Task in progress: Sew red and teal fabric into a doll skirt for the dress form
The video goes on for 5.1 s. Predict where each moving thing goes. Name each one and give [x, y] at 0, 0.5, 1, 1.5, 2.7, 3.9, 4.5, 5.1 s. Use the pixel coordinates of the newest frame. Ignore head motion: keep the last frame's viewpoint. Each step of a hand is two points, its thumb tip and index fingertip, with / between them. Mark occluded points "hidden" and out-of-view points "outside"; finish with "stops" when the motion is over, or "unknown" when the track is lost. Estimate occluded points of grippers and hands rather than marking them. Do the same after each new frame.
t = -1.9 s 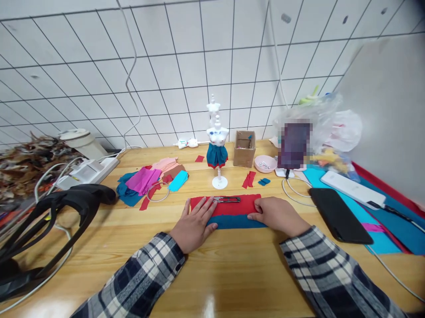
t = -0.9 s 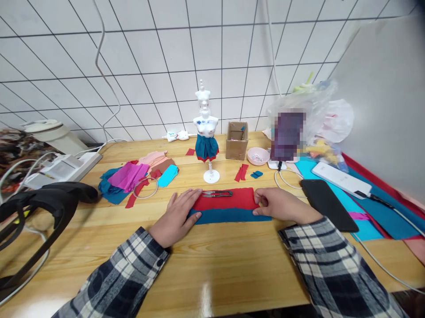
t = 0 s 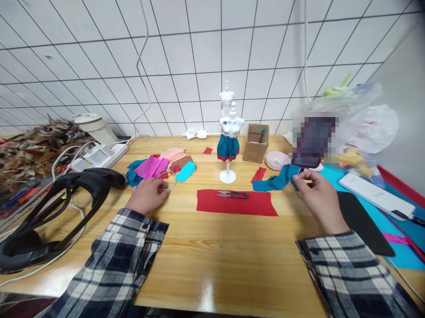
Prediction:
teal fabric strip: [251, 198] [264, 183] stops
thin white tape roll: [166, 181] [172, 174] [193, 185] [193, 187] [191, 187] [194, 187] [211, 212] [221, 201]
black thread snips: [233, 194] [233, 194] [233, 192] [242, 194] stops
curved red fabric scrap: [168, 188] [180, 191] [174, 194] stops
left hand: [169, 189]/[166, 189] [178, 178]/[177, 168] [210, 202]/[214, 193] [212, 203]/[212, 195] [210, 202]/[209, 193] [204, 194]/[205, 185] [212, 198]/[214, 192] [221, 214]/[230, 211]

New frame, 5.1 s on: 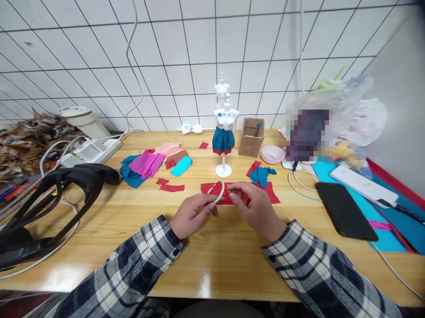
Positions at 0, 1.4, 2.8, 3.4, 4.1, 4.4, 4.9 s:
thin white tape roll: [216, 193] [214, 190] [159, 164] [170, 178] stops
white tape strip: hidden [229, 191] [242, 189] [218, 205] [215, 206] [221, 192] [215, 201]
left hand: [216, 206]/[225, 203] [211, 201]/[216, 200] [164, 170]/[168, 170] [204, 195]/[211, 194] [213, 205]/[213, 206] [201, 188]/[204, 186] [202, 187]/[203, 187]
right hand: [230, 194]/[228, 189] [238, 189]/[238, 191] [246, 192]/[242, 194] [226, 204]/[231, 205] [217, 209]/[216, 207] [221, 193]/[222, 197] [215, 200]/[218, 204]

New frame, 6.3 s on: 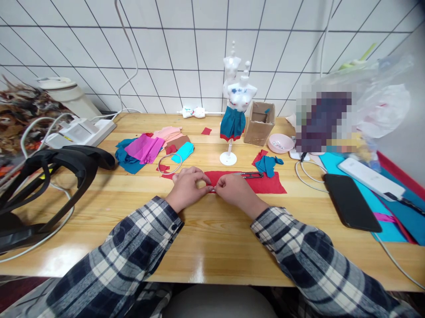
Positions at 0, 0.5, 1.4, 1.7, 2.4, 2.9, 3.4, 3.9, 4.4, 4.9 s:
thin white tape roll: [170, 164] [170, 164] [170, 164] [170, 164] [170, 164] [170, 164] [170, 164] [169, 162] [203, 166] [205, 175]
left hand: [212, 187]/[209, 185] [210, 188]/[209, 185] [210, 187]/[208, 184] [210, 187]/[208, 184] [210, 188]/[208, 184] [210, 187]/[208, 184] [204, 176]/[203, 177] [172, 168]/[171, 170] [206, 179]/[205, 178] [215, 188]/[215, 186]
right hand: [217, 187]/[219, 194] [219, 187]/[219, 195] [225, 188]/[226, 187] [225, 188]/[226, 188] [231, 188]/[231, 187] [235, 190]/[243, 185] [236, 189]/[243, 186] [241, 180]/[245, 182] [221, 188]/[220, 175] [219, 189]/[217, 180]

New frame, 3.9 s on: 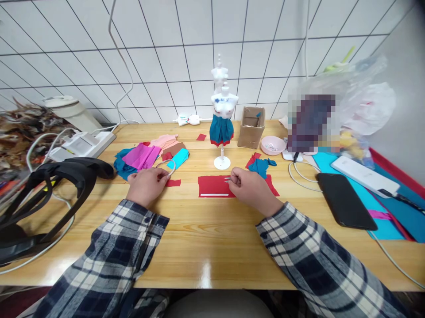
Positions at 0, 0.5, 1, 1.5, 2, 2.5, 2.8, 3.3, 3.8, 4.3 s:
thin white tape roll: [165, 170] [194, 172] [196, 181] [196, 181] [197, 176] [192, 177] [156, 167] [157, 171] stops
white tape strip: hidden hidden hidden hidden [221, 176] [210, 186] [228, 159] [211, 191] [210, 186] [215, 179]
left hand: [168, 175]/[168, 177] [198, 184]/[198, 183] [207, 192]/[208, 191] [208, 192]/[208, 190] [201, 186]/[202, 187] [179, 174]/[180, 185] [165, 165]/[163, 172] [195, 183]/[200, 177] [199, 185]/[196, 167] [201, 184]/[202, 186]
right hand: [234, 184]/[238, 185] [211, 193]/[210, 180] [211, 193]/[208, 185] [213, 190]/[210, 186] [235, 171]/[233, 174] [230, 189]/[220, 193] [243, 165]/[244, 168] [222, 190]/[223, 191] [222, 187]/[224, 189] [232, 177]/[229, 161]

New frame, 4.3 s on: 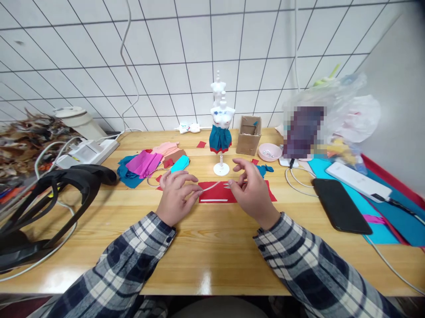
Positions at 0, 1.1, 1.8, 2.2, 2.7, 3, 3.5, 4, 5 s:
white tape strip: [214, 185] [230, 200] [230, 199] [232, 200] [233, 199] [234, 200] [234, 200] [237, 200] [228, 198]
left hand: [201, 190]/[201, 192] [223, 198]/[227, 198] [223, 198]/[226, 198] [230, 197]/[224, 197] [230, 199]/[224, 198] [229, 199]/[226, 196] [230, 198]/[233, 196] [230, 199]/[239, 201] [237, 223]/[246, 202]
right hand: [230, 182]/[228, 167] [237, 198]/[238, 194] [236, 197]/[240, 195] [237, 197]/[241, 196] [240, 196]/[243, 195] [246, 197]/[248, 196] [246, 198]/[250, 197] [251, 199]/[253, 195] [252, 186]/[248, 184]

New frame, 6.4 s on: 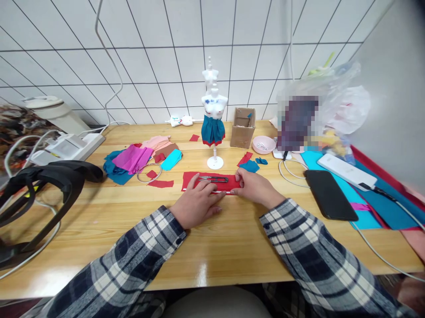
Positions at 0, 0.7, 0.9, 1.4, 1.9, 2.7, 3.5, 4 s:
thin white tape roll: [149, 172] [152, 170] [150, 172] [139, 161] [145, 154] [204, 181] [208, 181] [199, 180]
white tape strip: hidden hidden hidden hidden hidden hidden [219, 182] [207, 188]
curved red fabric scrap: [161, 184] [161, 184] [161, 184] [157, 167] stops
left hand: [221, 209]/[225, 195] [159, 174]/[159, 173] [147, 181]/[146, 181] [142, 166]/[139, 157] [154, 161]/[136, 143] [208, 197]/[216, 189] [205, 192]/[212, 186] [195, 182]/[197, 187]
right hand: [232, 191]/[238, 182] [242, 170]/[244, 170] [240, 173]/[240, 173] [237, 174]/[237, 174] [234, 176]/[232, 174] [213, 192]/[213, 184] [224, 180]/[222, 182] [223, 192]/[217, 195]

